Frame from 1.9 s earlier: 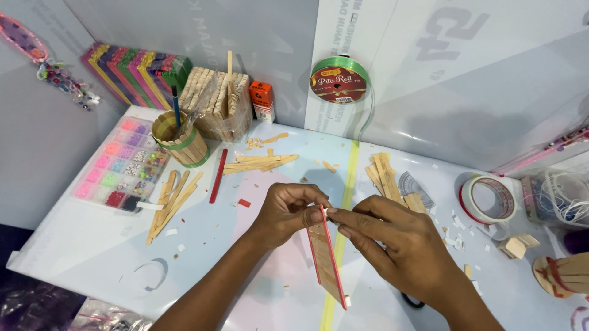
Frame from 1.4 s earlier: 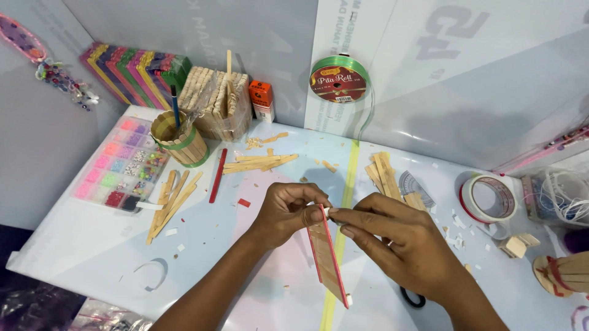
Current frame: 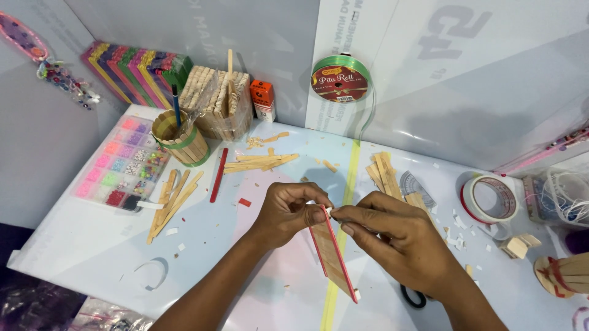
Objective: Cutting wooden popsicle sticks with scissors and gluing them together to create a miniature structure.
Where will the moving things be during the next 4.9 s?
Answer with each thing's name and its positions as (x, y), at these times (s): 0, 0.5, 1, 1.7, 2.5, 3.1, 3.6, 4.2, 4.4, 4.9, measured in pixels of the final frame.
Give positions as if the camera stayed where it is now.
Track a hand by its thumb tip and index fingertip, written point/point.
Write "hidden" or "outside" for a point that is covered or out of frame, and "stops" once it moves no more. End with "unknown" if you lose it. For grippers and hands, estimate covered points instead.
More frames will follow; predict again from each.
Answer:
square popsicle stick panel with red edges: (332, 254) (330, 256) (332, 250) (344, 234) (344, 237) (337, 234) (337, 239) (339, 227) stops
yellow and silver utility knife: hidden hidden hidden (375, 234) (375, 232) (376, 223) (373, 222) (369, 218) stops
left hand: (327, 213)/(329, 207) (325, 213)/(328, 209) (321, 211)/(324, 204) (338, 226)/(333, 218) (335, 223)/(331, 219) (331, 217)/(332, 200) (339, 220)/(332, 203) (342, 222)/(334, 215) stops
right hand: (351, 228)/(333, 212) (349, 231)/(331, 211) (367, 224)/(351, 200) (344, 229)/(339, 236) (344, 229)/(335, 238) (351, 222)/(343, 226) (343, 224)/(340, 230) stops

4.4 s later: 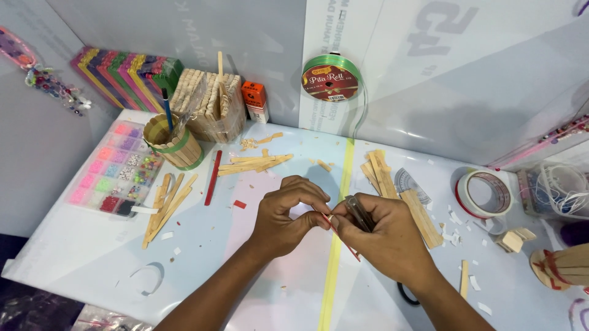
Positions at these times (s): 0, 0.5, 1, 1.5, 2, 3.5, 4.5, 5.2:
square popsicle stick panel with red edges: (332, 226) (330, 224) (330, 224) (330, 239) (325, 258) (328, 255) stops
yellow and silver utility knife: (362, 216) (360, 216) (360, 217) (371, 206) hidden hidden hidden hidden
left hand: (335, 220)/(326, 214) (335, 219)/(327, 215) (335, 219)/(326, 215) (319, 213)/(324, 205) (317, 209)/(330, 203) (322, 208)/(332, 202) stops
right hand: (335, 219)/(333, 229) (338, 221)/(335, 225) (338, 221)/(334, 228) (348, 204)/(333, 199) (349, 223)/(331, 197) (341, 221)/(330, 206) stops

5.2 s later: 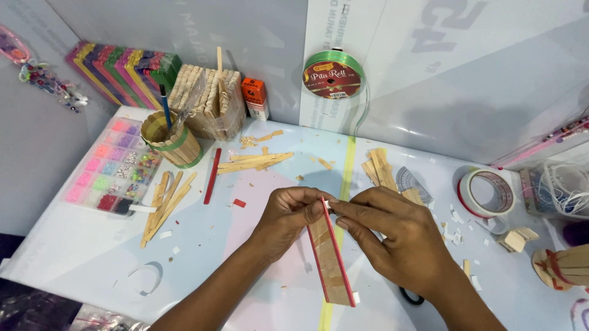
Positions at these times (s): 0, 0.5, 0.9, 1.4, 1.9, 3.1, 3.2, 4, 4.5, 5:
square popsicle stick panel with red edges: (330, 254) (327, 256) (326, 257) (325, 258) (325, 257) (321, 258) (320, 258) (326, 258) (328, 256) (333, 241)
right hand: (343, 220)/(331, 203) (344, 223)/(331, 204) (345, 221)/(331, 204) (344, 224)/(330, 207) (346, 222)/(332, 205) (345, 222)/(330, 204) (345, 221)/(329, 205) (345, 219)/(334, 205) (344, 219)/(330, 206) (365, 214)/(352, 212)

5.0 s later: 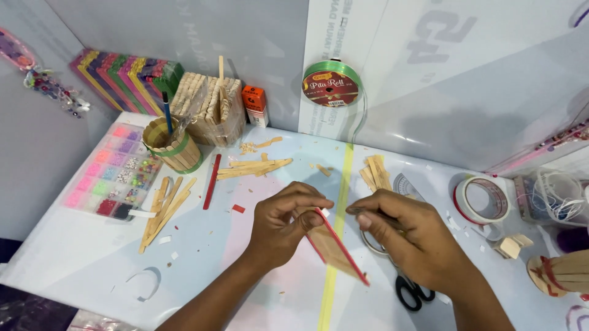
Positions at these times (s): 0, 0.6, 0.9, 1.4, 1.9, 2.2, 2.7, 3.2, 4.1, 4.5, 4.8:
square popsicle stick panel with red edges: (331, 246) (325, 223) (330, 217) (326, 219) (327, 221) (326, 223) (324, 226) (325, 225) (325, 218) stops
yellow and silver utility knife: hidden (357, 234) (360, 234) (367, 235) (369, 236) (369, 236) (367, 234) (368, 235) stops
left hand: (323, 215)/(329, 203) (327, 217)/(330, 211) (324, 221)/(324, 217) (322, 224)/(327, 226) (323, 227)/(329, 226) (322, 225)/(328, 224) (321, 224)/(328, 225) (322, 223)/(327, 225) (316, 219)/(325, 222) (317, 220)/(324, 220) (320, 220)/(326, 221)
right hand: (363, 219)/(350, 217) (334, 226)/(339, 227) (358, 230)/(330, 201) (343, 233)/(334, 228) (340, 235)/(332, 230) (341, 235)/(331, 231) (339, 233)/(329, 230) (338, 233)/(330, 231) (338, 229)/(328, 229) (343, 231)/(345, 231) (341, 232)/(340, 232)

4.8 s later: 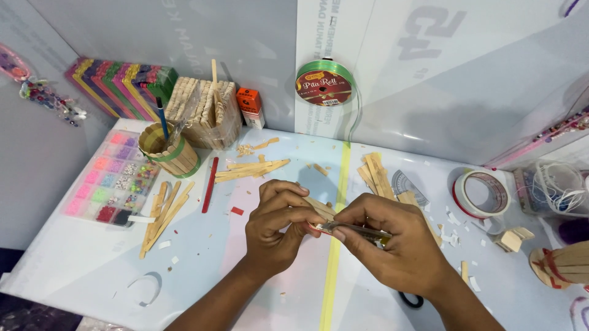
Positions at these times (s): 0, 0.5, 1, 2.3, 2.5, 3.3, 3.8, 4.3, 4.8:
square popsicle stick panel with red edges: (320, 214) (319, 214) (319, 212) (314, 218) (305, 206) (307, 210) (307, 209) (308, 210) (303, 211)
yellow and silver utility knife: (364, 232) (362, 232) (367, 228) (388, 236) (371, 256) (357, 273) stops
left hand: (315, 219)/(322, 220) (315, 219)/(321, 222) (310, 217)/(318, 220) (321, 227)/(319, 223) (322, 227)/(322, 232) (334, 222)/(345, 221) (333, 222)/(340, 231) (322, 251)/(324, 248) (327, 260)/(324, 236)
right hand: (336, 231)/(336, 231) (334, 232)/(333, 230) (341, 226)/(342, 225) (361, 241)/(352, 234) (356, 262)/(352, 264) (350, 229)/(340, 226) (349, 229)/(342, 228) (267, 136)/(265, 116) (253, 115)/(261, 111)

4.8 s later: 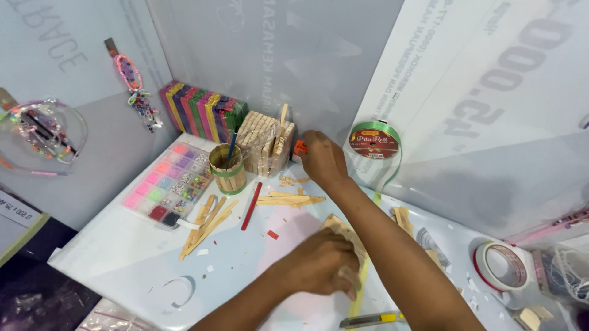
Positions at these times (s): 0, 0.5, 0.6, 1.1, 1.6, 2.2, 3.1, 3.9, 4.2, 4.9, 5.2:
square popsicle stick panel with red edges: (341, 245) (355, 262) stops
orange glue box: (300, 150) (335, 199) (334, 215) (350, 235) (353, 257) (353, 250) (347, 247) (353, 241) (331, 233) (275, 244) (268, 245)
white glue bottle: hidden hidden hidden hidden hidden hidden hidden (381, 240) (418, 240) (436, 233) (398, 245)
left hand: (354, 297)/(353, 273) (350, 229)/(329, 182) (350, 225)/(340, 196) (363, 244)/(360, 215) (368, 262)/(359, 240) (352, 256)/(362, 228) (332, 258)/(349, 238) (356, 259)/(365, 219) (317, 239)/(336, 219) (286, 259)/(270, 242) (284, 258)/(280, 216)
right hand: (302, 153)/(311, 150) (343, 198)/(345, 182) (346, 209)/(345, 196) (369, 222)/(360, 217) (371, 243)/(359, 242) (383, 246)/(369, 242) (367, 250)/(359, 246) (388, 247)/(381, 235) (427, 249)/(428, 233) (448, 239)/(444, 225) (408, 246)/(403, 235)

